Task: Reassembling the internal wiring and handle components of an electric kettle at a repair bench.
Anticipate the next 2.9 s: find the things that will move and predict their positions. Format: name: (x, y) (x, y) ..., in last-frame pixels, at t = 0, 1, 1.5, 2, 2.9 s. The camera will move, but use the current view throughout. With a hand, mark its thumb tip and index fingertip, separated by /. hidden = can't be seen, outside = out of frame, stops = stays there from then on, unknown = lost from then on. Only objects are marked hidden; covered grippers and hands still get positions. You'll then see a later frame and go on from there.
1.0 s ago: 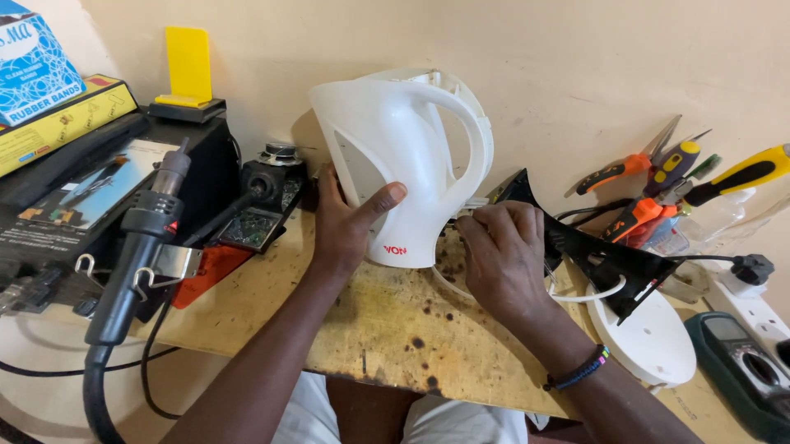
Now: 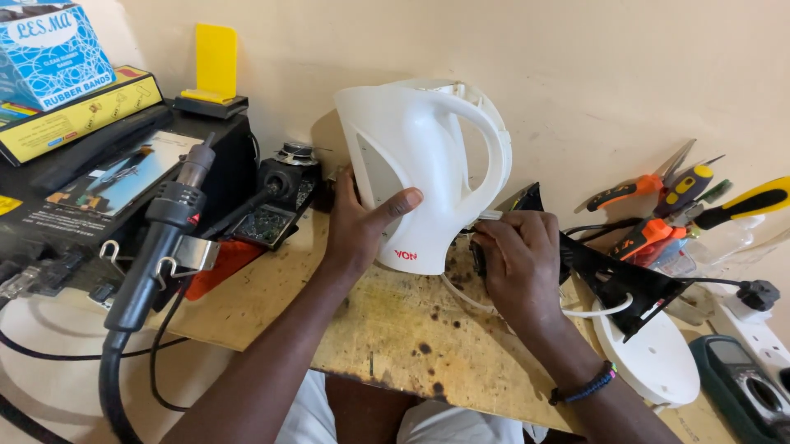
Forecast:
right hand: (482, 229)/(481, 224) (493, 250)/(484, 245) (481, 235)/(475, 232) (476, 238)/(475, 240) (483, 242)/(476, 241)

